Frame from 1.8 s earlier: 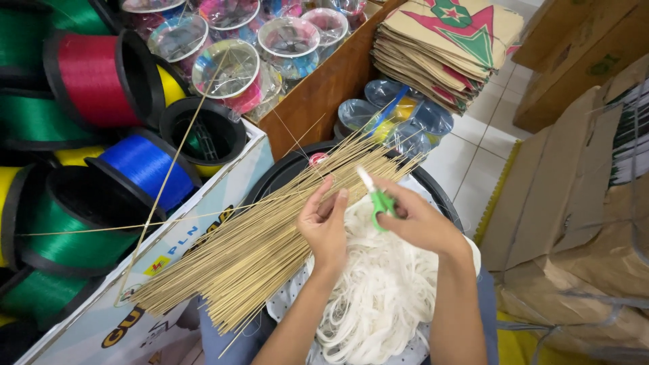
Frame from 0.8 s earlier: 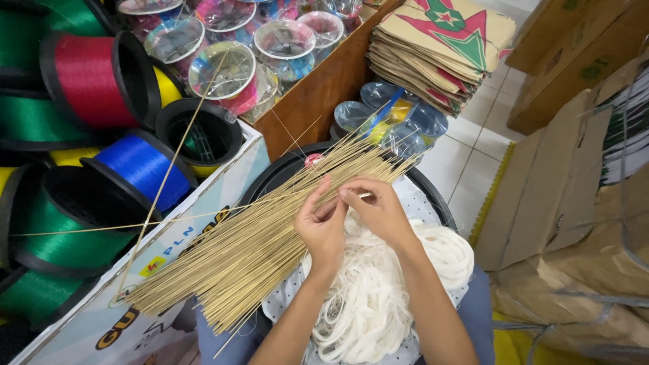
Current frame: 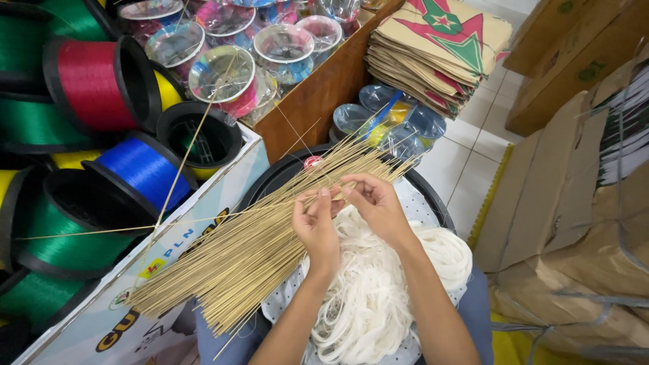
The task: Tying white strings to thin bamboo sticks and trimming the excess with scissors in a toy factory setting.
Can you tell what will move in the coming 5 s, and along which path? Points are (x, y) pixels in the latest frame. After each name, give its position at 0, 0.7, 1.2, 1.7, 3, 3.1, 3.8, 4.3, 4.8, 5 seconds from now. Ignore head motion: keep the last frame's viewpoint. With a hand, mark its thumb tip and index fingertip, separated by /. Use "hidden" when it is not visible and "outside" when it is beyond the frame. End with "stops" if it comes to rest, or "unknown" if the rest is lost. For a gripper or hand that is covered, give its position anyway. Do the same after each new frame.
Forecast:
crossed bamboo stick kite frame: (174, 223) (244, 226) (322, 301) (348, 343) (341, 300) (340, 301) (327, 298) (322, 298) stops
thin white string: (289, 124) (352, 185) (336, 142) (351, 162) (369, 209) (369, 210) (362, 196) (363, 195) stops
left hand: (326, 189)/(322, 191) (274, 177)/(283, 166) (260, 171)/(273, 154) (295, 181)/(292, 158) (374, 221)/(372, 191) (370, 219)/(371, 188) (353, 204)/(358, 179) (364, 202)/(360, 185) stops
right hand: (345, 191)/(341, 179) (421, 181)/(418, 181) (439, 179)/(437, 182) (418, 174)/(402, 169) (418, 163)/(380, 147) (415, 163)/(378, 146) (408, 161)/(382, 144) (405, 167)/(371, 141) (407, 170)/(372, 141) (409, 169)/(376, 139)

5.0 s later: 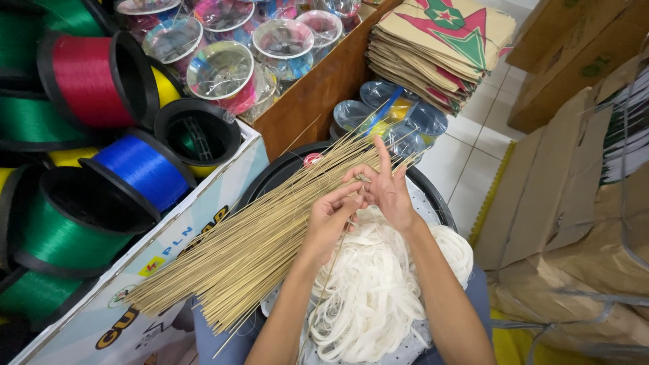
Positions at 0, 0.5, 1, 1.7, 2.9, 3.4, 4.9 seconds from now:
crossed bamboo stick kite frame: (320, 296) (319, 296) (311, 300) (308, 303) stops
left hand: (361, 199)/(361, 183) (361, 199)/(362, 186) (351, 194)/(352, 182) (353, 196)/(355, 185) (347, 193)/(351, 181) (342, 191)/(345, 178) (350, 194)/(354, 182)
right hand: (409, 166)/(375, 136) (409, 167)/(375, 137) (367, 186)/(366, 184) (364, 194)/(364, 195) (374, 193)/(375, 193) (371, 185)/(368, 174) (367, 196)/(363, 198)

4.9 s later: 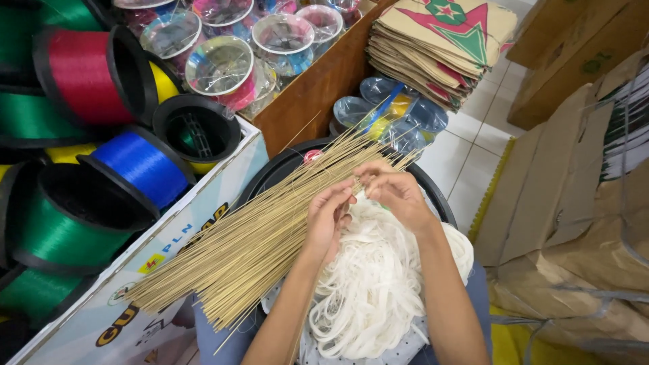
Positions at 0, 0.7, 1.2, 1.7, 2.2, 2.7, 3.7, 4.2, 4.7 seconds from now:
left hand: (350, 191)/(354, 179) (351, 192)/(353, 179) (354, 194)/(357, 181) (355, 193)/(355, 180) (351, 191)/(352, 178) (343, 190)/(346, 178) (337, 186)/(340, 174) (352, 193)/(355, 182) (355, 194)/(357, 180)
right hand: (367, 193)/(363, 196) (362, 183)/(367, 161) (358, 184)/(358, 171) (355, 188)/(354, 176) (358, 187)/(355, 179) (377, 194)/(363, 190) (360, 186)/(356, 186) (361, 180)/(368, 170) (358, 184)/(360, 173)

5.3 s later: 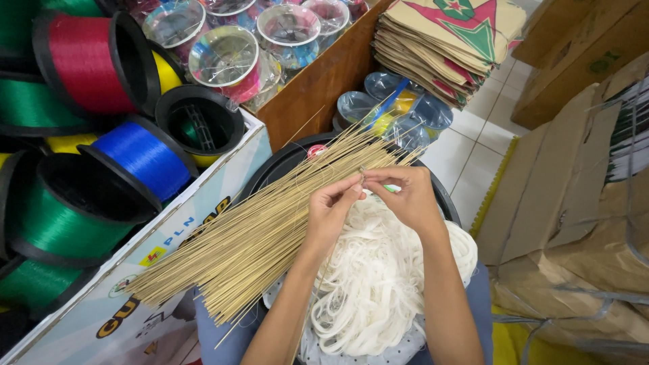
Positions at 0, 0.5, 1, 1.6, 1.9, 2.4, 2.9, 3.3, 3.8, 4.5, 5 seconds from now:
crossed bamboo stick kite frame: (306, 304) (304, 305) (303, 305) (292, 303) (281, 309) (267, 314) (266, 335) stops
thin white string: (363, 179) (361, 176) (355, 180) (347, 168) (339, 168) (309, 151) (269, 148) (259, 151) (250, 153) stops
left hand: (362, 187)/(362, 172) (349, 184)/(351, 172) (348, 183)/(350, 171) (324, 174)/(324, 159) (305, 165)/(309, 149) (244, 122)/(246, 107) (170, 117)/(169, 98) (148, 121)/(144, 100) stops
right hand: (362, 183)/(363, 171) (376, 180)/(366, 176) (376, 194)/(356, 184) (375, 180)/(367, 169) (376, 186)/(371, 182) (378, 184)/(372, 182) (378, 195)/(373, 190) (373, 203)/(370, 196) (361, 210)/(357, 203) (360, 207)/(356, 200) (367, 204)/(362, 198)

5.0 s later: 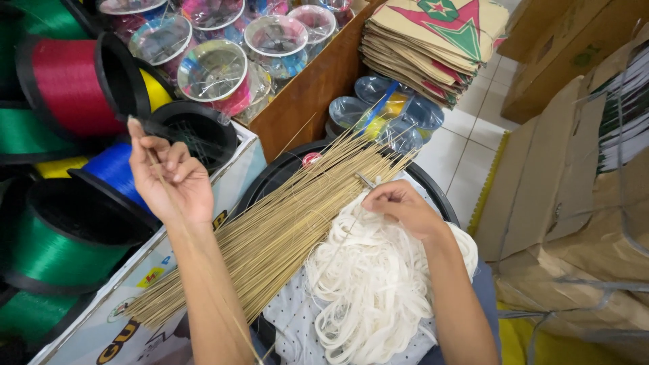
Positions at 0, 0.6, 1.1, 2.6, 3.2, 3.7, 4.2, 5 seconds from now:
crossed bamboo stick kite frame: (269, 350) (305, 312) (329, 287) (438, 140) (311, 210) (313, 207) (321, 228) (316, 242)
thin white string: (245, 165) (329, 121) (360, 149) (339, 142) (409, 119) (370, 152) (366, 170) (385, 166)
left hand: (134, 143)/(133, 121) (284, 183)/(256, 137) (310, 240)/(331, 233) (431, 216)/(440, 218) (386, 3)/outside (309, 142)/(303, 132) (315, 180)/(319, 181) (366, 150)/(370, 148)
right hand: (365, 211)/(360, 205) (428, 168)/(423, 166) (447, 163)/(445, 163) (456, 149)/(456, 157) (477, 148)/(480, 163) (442, 160)/(445, 169) (409, 177)/(407, 176) (402, 186)/(399, 179)

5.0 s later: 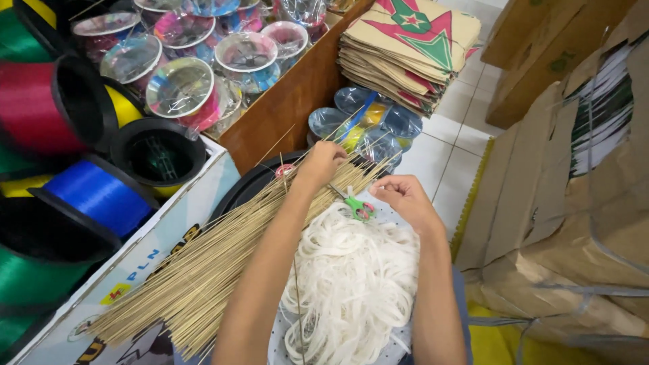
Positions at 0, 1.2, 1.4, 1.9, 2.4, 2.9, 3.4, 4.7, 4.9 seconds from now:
crossed bamboo stick kite frame: (294, 253) (296, 259) (295, 258) (294, 263) (296, 268) (296, 269) (297, 271) stops
thin white string: (357, 176) (371, 162) (371, 163) (377, 166) (383, 167) stops
left hand: (341, 160)/(346, 159) (330, 164)/(350, 159) (326, 168)/(348, 166) (364, 169)/(375, 164) (368, 173)/(376, 171) stops
right hand: (370, 196)/(367, 190) (391, 171)/(389, 165) (389, 171)/(387, 168) (379, 172)/(378, 170) (388, 168)/(386, 165) (385, 170)/(382, 167) (383, 172)/(381, 169) stops

